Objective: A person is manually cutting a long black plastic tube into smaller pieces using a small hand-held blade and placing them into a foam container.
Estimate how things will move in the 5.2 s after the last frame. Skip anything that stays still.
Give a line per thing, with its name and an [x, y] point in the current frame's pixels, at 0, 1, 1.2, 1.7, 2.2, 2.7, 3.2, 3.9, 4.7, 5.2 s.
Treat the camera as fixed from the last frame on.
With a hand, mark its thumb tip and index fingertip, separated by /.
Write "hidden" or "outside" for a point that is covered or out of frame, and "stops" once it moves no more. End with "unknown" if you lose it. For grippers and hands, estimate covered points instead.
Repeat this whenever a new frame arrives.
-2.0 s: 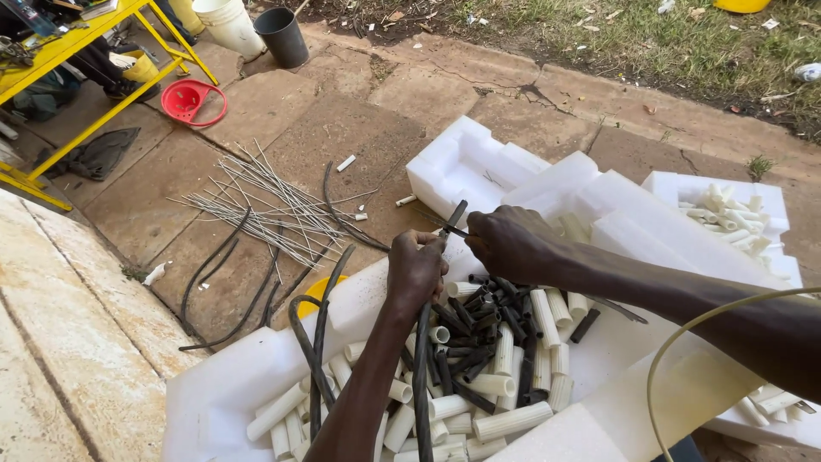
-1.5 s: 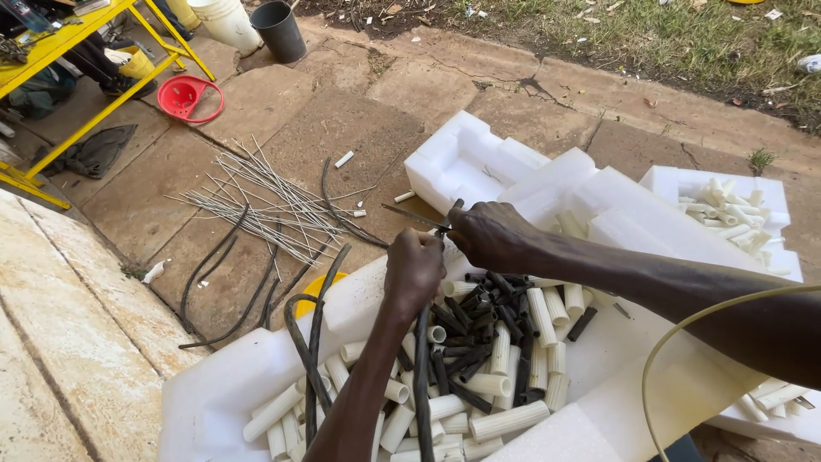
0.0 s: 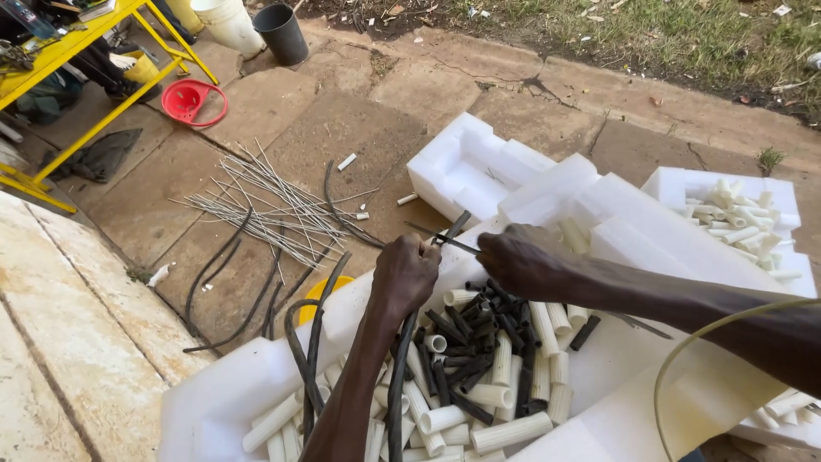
long black plastic tube: [402, 353] [397, 362] [390, 357] [388, 357] [384, 368] [373, 372] [376, 369] [379, 368] [385, 378] [388, 379]
hacksaw blade: [536, 280] [501, 254] [530, 241] [497, 242] [508, 225] [508, 239] [501, 260] [505, 270] [527, 274] [544, 280]
left hand: [428, 251]/[427, 266] [437, 251]/[437, 264] [432, 250]/[437, 256] [446, 241]/[444, 243] [438, 250]/[435, 242] [428, 262]/[431, 259] [427, 252]/[427, 247] [431, 253]/[428, 247] [434, 248]/[433, 245] [433, 247]/[435, 249]
right hand: [483, 263]/[482, 265] [451, 241]/[466, 251] [473, 222]/[481, 235] [436, 225]/[449, 233] [460, 197]/[462, 210] [468, 220]/[456, 209] [461, 246]/[465, 247] [458, 254]/[438, 233] [492, 261]/[474, 251] [485, 260]/[477, 255]

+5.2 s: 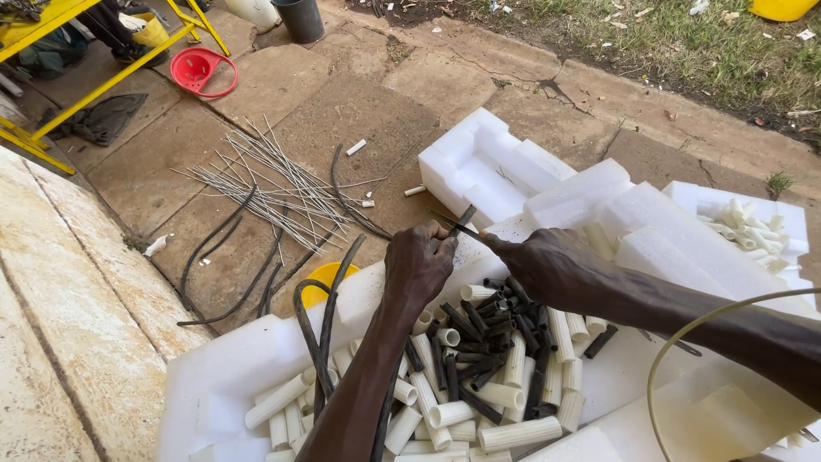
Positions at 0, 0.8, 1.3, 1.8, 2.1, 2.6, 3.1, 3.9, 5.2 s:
long black plastic tube: [395, 368] [403, 370] [405, 388] [401, 382] [399, 378] [396, 384] [399, 379] stops
hacksaw blade: [564, 282] [520, 256] [529, 257] [586, 273] [530, 263] [522, 261] [525, 263] [551, 272] [529, 266]
right hand: [505, 257]/[495, 251] [475, 245]/[468, 248] [478, 237]/[454, 222] [504, 256]/[496, 260] [477, 253]/[457, 243] [476, 247]/[452, 234] [477, 247]/[460, 238] [515, 259]/[491, 245] [464, 247]/[459, 251]

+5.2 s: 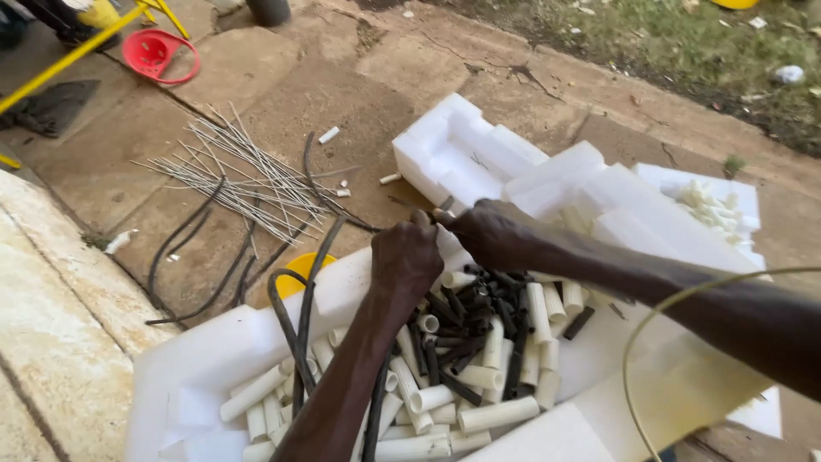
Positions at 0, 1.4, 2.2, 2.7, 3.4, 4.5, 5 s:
hacksaw blade: [511, 250] [523, 238] [591, 286] [528, 242] [577, 287] [561, 284] [557, 293]
right hand: [447, 233]/[441, 237] [450, 224]/[444, 230] [506, 260]/[505, 273] [455, 234]/[451, 234] [493, 258]/[477, 246] [490, 247]/[467, 230] [501, 254]/[477, 236]

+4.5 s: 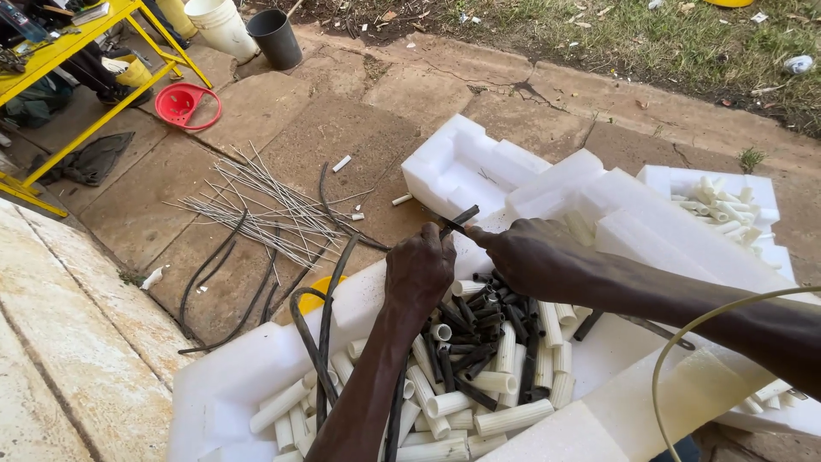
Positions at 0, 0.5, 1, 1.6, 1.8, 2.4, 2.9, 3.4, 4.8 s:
long black plastic tube: [402, 379] [400, 387] [398, 395] [402, 390] [401, 388] [403, 384] [433, 387] [439, 373] [446, 359]
hacksaw blade: [564, 282] [561, 291] [528, 264] [557, 296] [601, 320] [536, 243] [571, 272] [568, 286] [571, 299]
short black tube piece: hidden hidden hidden hidden hidden [476, 223] [502, 248] hidden hidden
left hand: [451, 239]/[434, 238] [453, 238]/[438, 237] [456, 244]/[445, 241] [460, 241]/[442, 243] [458, 241]/[443, 243] [457, 239]/[447, 230] [486, 251]/[490, 247] [489, 253]/[488, 256] [481, 244]/[482, 259]
right hand: [493, 252]/[471, 238] [503, 257]/[481, 243] [470, 244]/[449, 235] [490, 261]/[467, 247] [527, 288]/[503, 265] [476, 230]/[483, 235] [510, 250]/[506, 254] [513, 251]/[505, 257] [514, 266]/[530, 288]

